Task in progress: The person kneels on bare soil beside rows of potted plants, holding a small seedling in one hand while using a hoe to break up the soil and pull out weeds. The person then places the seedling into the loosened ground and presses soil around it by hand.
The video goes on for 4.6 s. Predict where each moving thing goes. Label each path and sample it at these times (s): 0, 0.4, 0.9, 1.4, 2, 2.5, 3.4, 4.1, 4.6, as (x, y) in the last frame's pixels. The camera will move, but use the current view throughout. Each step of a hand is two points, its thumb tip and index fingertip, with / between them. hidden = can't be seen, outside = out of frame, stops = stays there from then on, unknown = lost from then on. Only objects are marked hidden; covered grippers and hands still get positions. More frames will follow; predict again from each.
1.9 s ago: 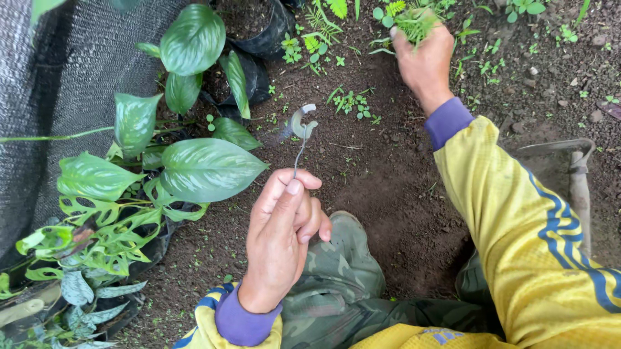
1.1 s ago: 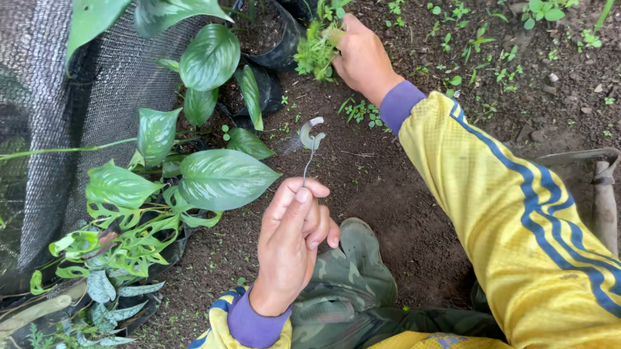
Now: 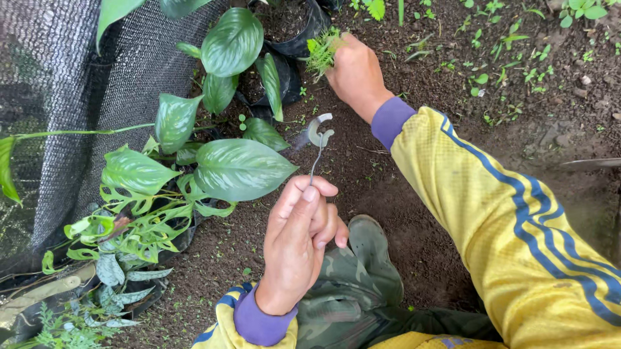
mosquito coil piece on a wire: (320, 147) (313, 149) (328, 144) (324, 146) (313, 150) (305, 150) (332, 150) stops
bunch of feathery green weeds: (323, 52) (398, 28) (388, 86) (384, 98) (319, 97) (298, 132) (390, 127) (380, 116) (365, 116)
left hand: (308, 189)/(331, 190) (301, 189)/(326, 192) (313, 187)/(337, 190) (310, 188)/(333, 191) (301, 191)/(323, 193) (294, 192)/(318, 194) (315, 193)/(340, 196) stops
right hand: (324, 63)/(326, 48) (371, 39)/(373, 35) (380, 91)/(379, 76) (369, 104)/(371, 94) (317, 97)/(316, 90) (317, 128)/(302, 113) (399, 125)/(404, 113) (385, 115)/(390, 99) (372, 114)/(373, 98)

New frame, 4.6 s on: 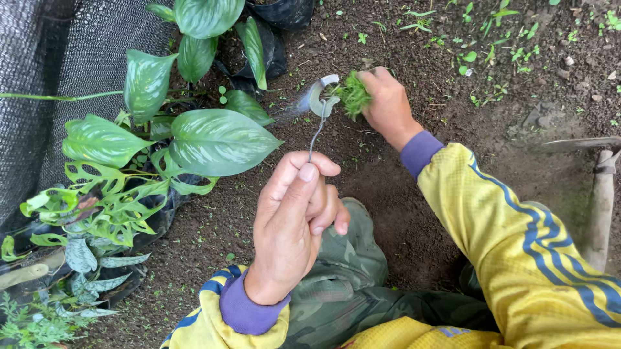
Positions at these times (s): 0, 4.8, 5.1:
mosquito coil piece on a wire: (323, 118) (307, 126) (265, 157)
bunch of feathery green weeds: (353, 94) hidden (270, 208)
left hand: (303, 166)/(330, 170) (290, 175)/(317, 177) (259, 215)/(290, 211)

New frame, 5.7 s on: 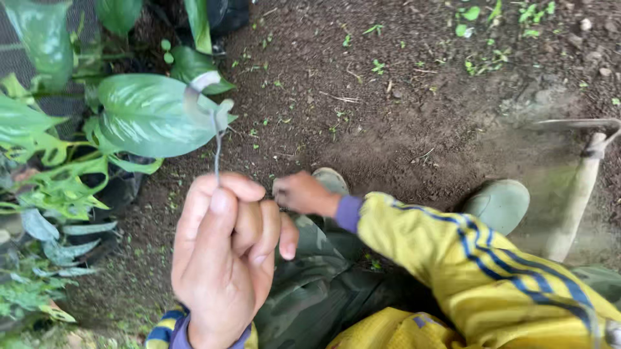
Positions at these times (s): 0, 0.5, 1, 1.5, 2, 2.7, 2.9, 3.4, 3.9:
mosquito coil piece on a wire: (217, 134) (271, 99) (259, 105) (272, 95) (281, 89) (278, 91) (278, 91) (274, 91) (271, 88)
bunch of leafy weeds with a long blade: hidden hidden hidden hidden (498, 30) outside outside outside outside
left hand: (210, 199)/(248, 197) (250, 170)/(289, 171) (239, 173)/(282, 174) (251, 162)/(291, 168) (258, 155)/(298, 162) (256, 157)/(294, 163) (257, 157)/(293, 164) (254, 156)/(292, 162) (252, 152)/(288, 160)
right hand: (283, 195)/(284, 192) (377, 73)/(386, 62) (376, 34)/(390, 20) (454, 26)/(463, 24) (485, 18)/(493, 10) outside outside outside outside

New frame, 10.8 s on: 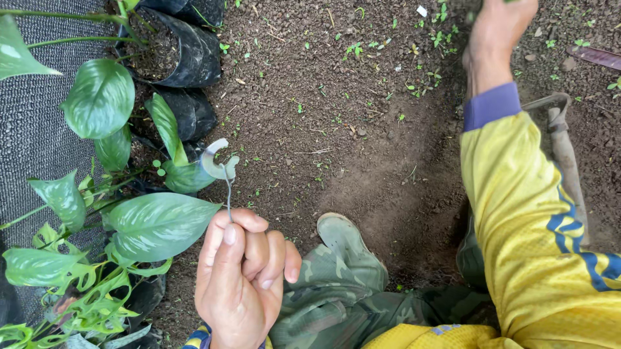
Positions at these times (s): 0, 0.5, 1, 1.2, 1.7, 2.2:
bunch of leafy weeds with a long blade: hidden (453, 14) (417, 33) (404, 40) (397, 50) (393, 72)

